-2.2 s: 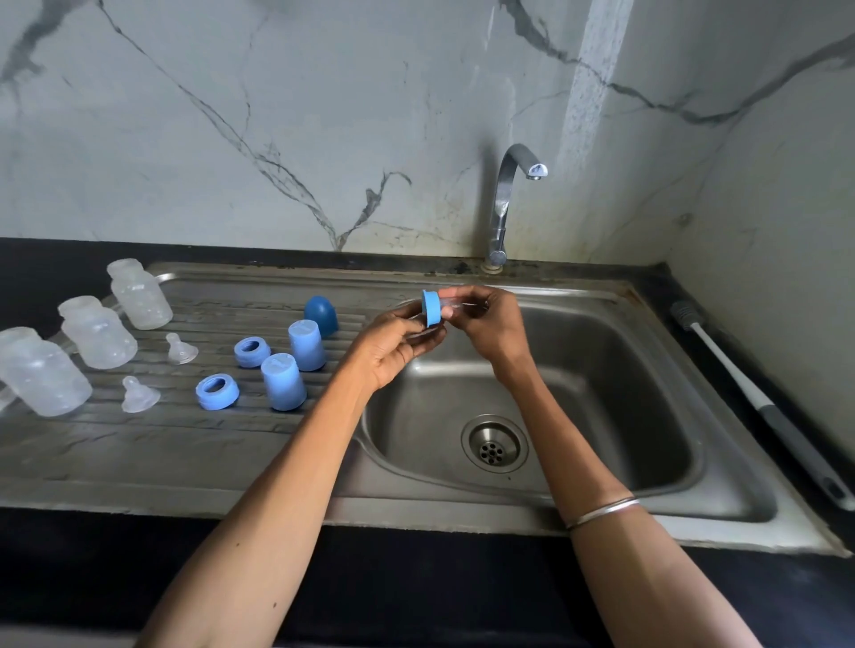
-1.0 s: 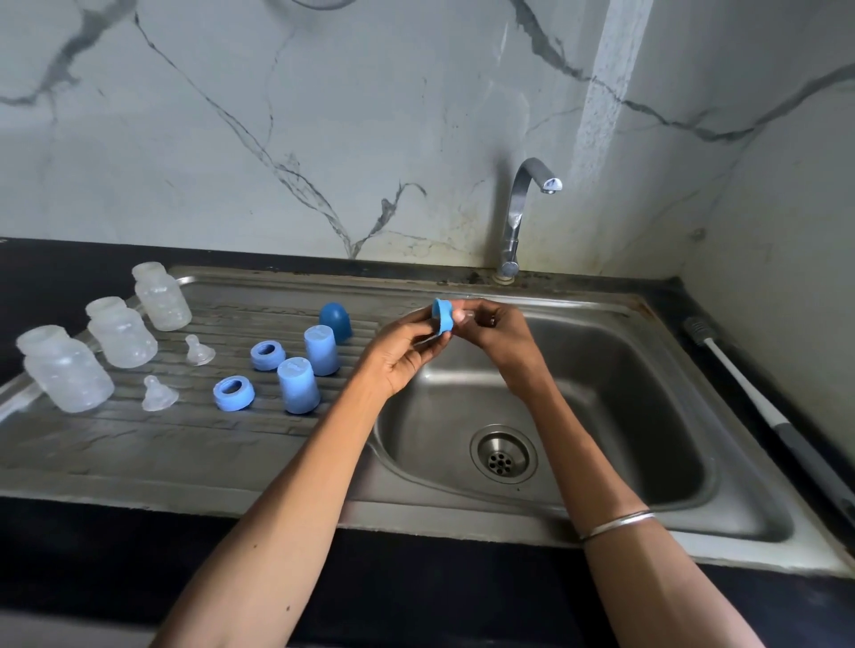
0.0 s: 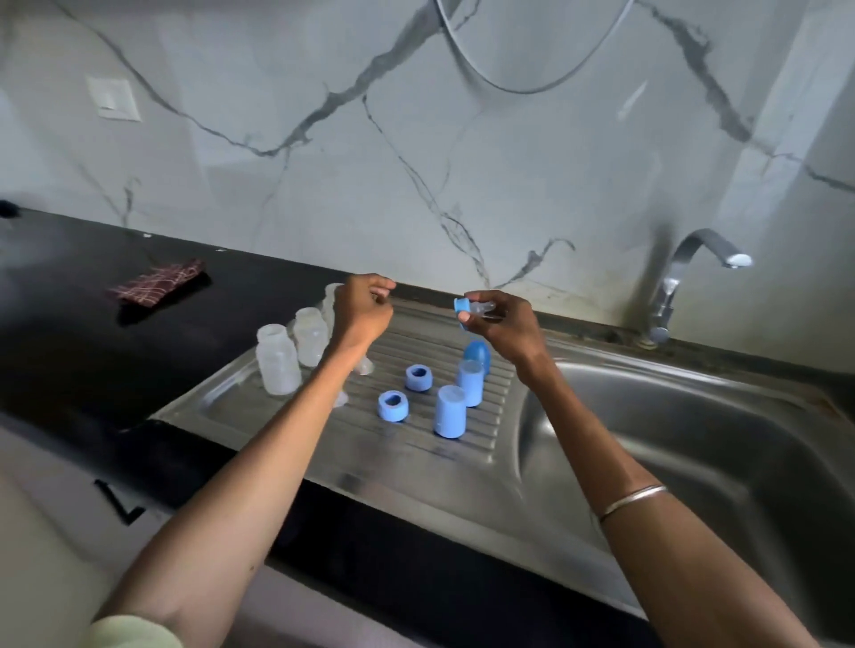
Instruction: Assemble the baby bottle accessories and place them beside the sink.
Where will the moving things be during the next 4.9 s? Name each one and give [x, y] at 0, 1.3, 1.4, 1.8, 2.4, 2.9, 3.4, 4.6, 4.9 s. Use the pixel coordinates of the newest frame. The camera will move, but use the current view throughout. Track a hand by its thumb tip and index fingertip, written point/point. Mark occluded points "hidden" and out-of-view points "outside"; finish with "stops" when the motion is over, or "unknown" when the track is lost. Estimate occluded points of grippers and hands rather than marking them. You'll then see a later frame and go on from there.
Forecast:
blue collar ring with clear teat: [462, 307] [433, 266] [457, 264] [590, 299] [675, 401] [659, 391] [653, 383] [653, 374] [660, 374]
small clear baby bottle: [330, 302] [401, 285] [428, 281] [553, 321] [628, 397] [618, 397] [621, 397] [629, 400] [632, 399]
left hand: [372, 304]/[393, 293] [413, 299]/[400, 275] [439, 300]/[430, 272] [561, 353]/[565, 317] [650, 421]/[645, 377] [641, 421]/[636, 374] [659, 424]/[647, 383] [679, 421]/[643, 377] [680, 420]/[656, 376]
right hand: [460, 316]/[468, 301] [428, 274]/[436, 256] [452, 273]/[461, 254] [589, 308]/[595, 289] [674, 378]/[676, 397] [689, 364]/[664, 380] [657, 372]/[661, 386] [675, 374]/[667, 355] [659, 369]/[660, 358]

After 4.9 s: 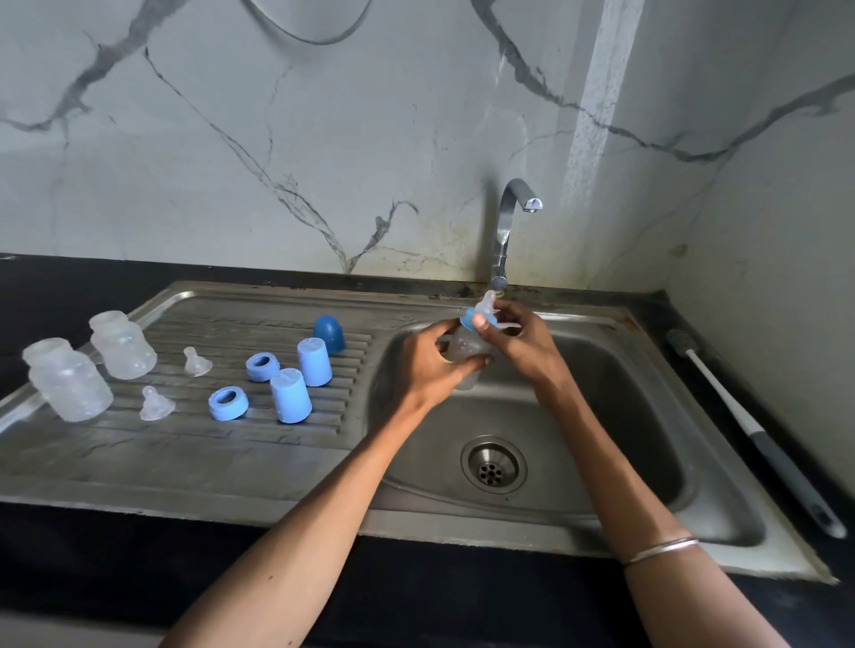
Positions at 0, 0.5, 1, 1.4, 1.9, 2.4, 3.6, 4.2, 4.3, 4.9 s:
blue collar ring with clear teat: [478, 319] [476, 318] [474, 315] [476, 319] [475, 321] [439, 299] [320, 266] [438, 323] [448, 333] [460, 340]
small clear baby bottle: [466, 347] [465, 348] [464, 345] [465, 349] [462, 347] [429, 325] [324, 304] [430, 355] [438, 364] [444, 360]
dark blue dome cap: [329, 333] [329, 333] [329, 333] [329, 333] [329, 333] [329, 333] hidden [486, 297] [498, 293] [473, 320]
left hand: [497, 358]/[477, 322] [497, 355]/[476, 320] [494, 353]/[471, 318] [493, 356]/[473, 319] [492, 356]/[469, 323] [459, 332]/[434, 304] [349, 295]/[320, 280] [456, 359]/[434, 336] [466, 371]/[444, 344] [472, 372]/[458, 346]
right hand: [474, 315]/[481, 304] [476, 318]/[475, 306] [465, 317]/[475, 299] [469, 319]/[482, 300] [466, 326]/[476, 297] [467, 302]/[460, 296] [361, 321]/[349, 303] [487, 297]/[491, 272] [500, 294]/[505, 268] [476, 318]/[478, 297]

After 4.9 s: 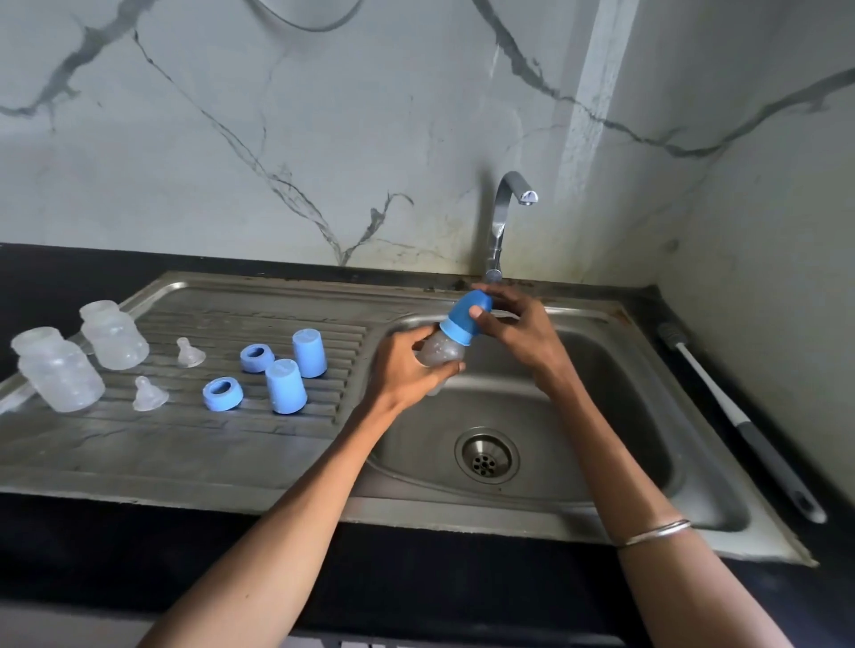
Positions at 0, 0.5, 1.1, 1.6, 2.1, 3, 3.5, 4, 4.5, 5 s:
blue collar ring with clear teat: [456, 331] [441, 338] [450, 343] hidden hidden hidden [401, 294] [226, 234] [221, 260] [218, 262]
small clear baby bottle: [440, 351] [429, 351] [437, 355] [435, 350] [434, 342] [429, 339] [402, 311] [239, 263] [226, 283] [226, 284]
dark blue dome cap: [469, 311] [453, 323] [461, 330] [454, 315] [446, 300] [445, 302] [399, 267] [216, 209] [213, 243] [212, 246]
left hand: [468, 363]/[453, 338] [452, 363]/[438, 345] [450, 361]/[441, 342] [460, 357]/[450, 330] [458, 344]/[444, 314] [452, 343]/[441, 330] [428, 313]/[400, 294] [257, 252]/[223, 240] [246, 275]/[215, 263] [246, 279]/[211, 264]
right hand: [472, 310]/[474, 289] [454, 323]/[464, 305] [445, 311]/[476, 323] [450, 324]/[455, 313] [441, 314]/[448, 293] [424, 312]/[454, 296] [430, 282]/[433, 276] [347, 263]/[348, 264] [337, 257]/[334, 260] [334, 272]/[330, 271]

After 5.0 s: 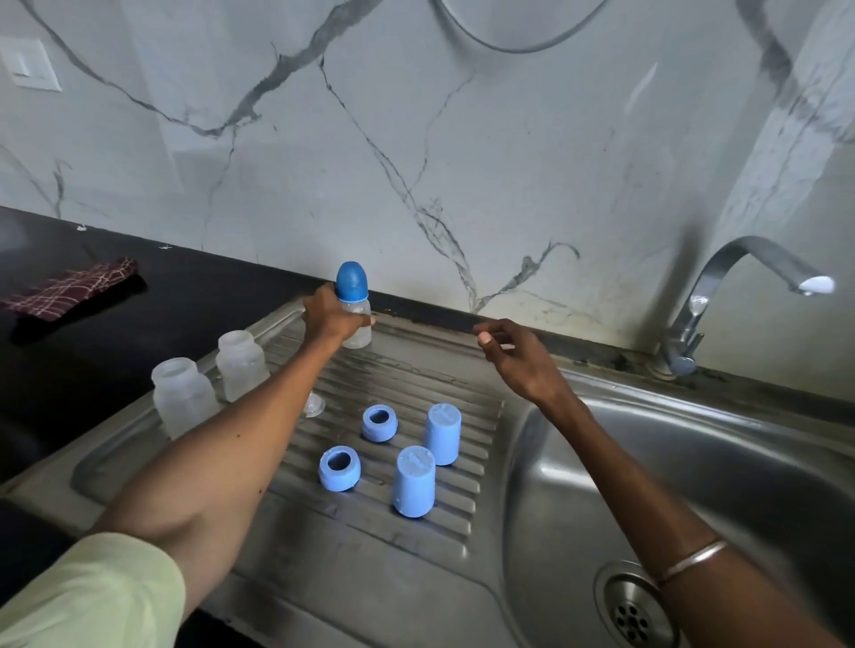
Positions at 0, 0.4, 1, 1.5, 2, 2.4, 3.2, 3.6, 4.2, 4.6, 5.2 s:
clear silicone teat: [313, 404] [313, 404] [313, 404] [312, 409] [359, 368] hidden hidden hidden hidden hidden hidden
light blue collar ring: [379, 422] [379, 422] [379, 422] [375, 426] [399, 367] [520, 380] [652, 437] [624, 440] [630, 444] [618, 445] [626, 447]
left hand: [378, 321]/[345, 298] [368, 322]/[331, 301] [309, 390]/[308, 360] [313, 410]/[307, 382] [358, 392]/[351, 366] [504, 425]/[506, 391] [656, 454]/[646, 425] [628, 452]/[610, 428] [649, 469]/[671, 451] [645, 484]/[660, 444] [646, 478]/[651, 429]
right hand: [482, 333]/[475, 329] [474, 328]/[469, 317] [370, 406]/[355, 384] [378, 437]/[365, 410] [390, 386]/[394, 350] [516, 404]/[523, 363] [645, 460]/[666, 425] [649, 465]/[655, 447] [654, 454]/[654, 434] [646, 457]/[642, 437] [666, 451]/[660, 435]

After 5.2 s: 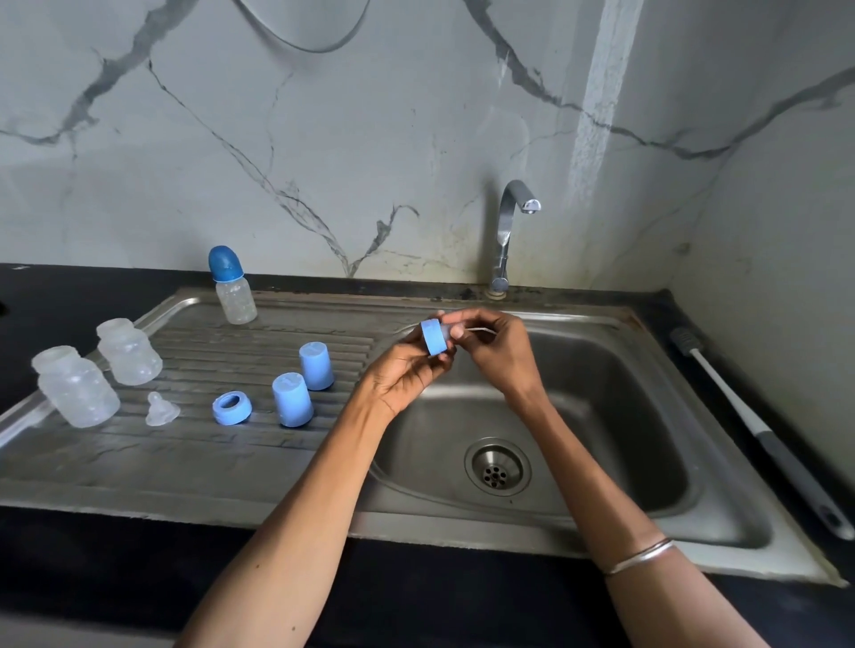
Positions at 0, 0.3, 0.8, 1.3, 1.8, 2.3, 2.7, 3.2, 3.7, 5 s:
clear silicone teat: hidden hidden hidden hidden [464, 324] [462, 335] [461, 333] [459, 332] [457, 330] [428, 317]
light blue collar ring: [434, 337] [441, 346] [437, 346] [443, 335] [444, 337] [438, 344] [437, 348] [434, 341] [434, 334] [406, 325]
left hand: [446, 352]/[448, 321] [449, 353]/[452, 328] [444, 355]/[447, 332] [458, 339]/[463, 323] [451, 342]/[453, 317] [450, 356]/[452, 328] [455, 355]/[450, 331] [451, 340]/[445, 323] [447, 348]/[453, 323] [372, 322]/[383, 296]
right hand: [453, 330]/[445, 320] [451, 340]/[451, 332] [450, 340]/[452, 338] [463, 332]/[464, 334] [455, 329]/[448, 325] [449, 335]/[445, 333] [454, 334]/[447, 336] [456, 330]/[449, 326] [451, 344]/[450, 321] [395, 340]/[410, 313]

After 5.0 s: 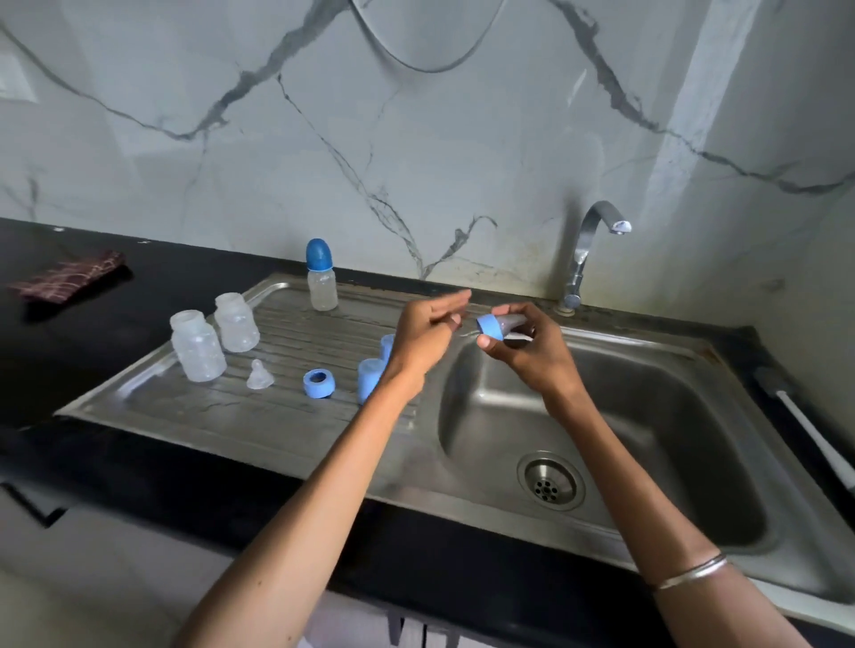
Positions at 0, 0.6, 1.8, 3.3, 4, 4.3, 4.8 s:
clear silicone teat: [512, 322] [358, 282] [479, 262] [586, 334] [573, 327] [576, 321] [571, 319]
light blue collar ring: [490, 327] [337, 287] [456, 267] [569, 343] [560, 341] stops
wide clear baby bottle: [235, 323] [235, 323] [416, 279] [547, 365] [540, 362] stops
left hand: [456, 321]/[468, 298] [252, 293]/[209, 279] [428, 306]/[416, 270] [568, 381]/[557, 354] [565, 377]/[550, 344] [566, 374]/[551, 344] [573, 369]/[556, 339]
right hand: [479, 340]/[494, 316] [332, 296]/[342, 277] [449, 277]/[471, 248] [556, 347]/[569, 334] [551, 349]/[562, 337] [550, 346]/[565, 323] [561, 341]/[568, 313]

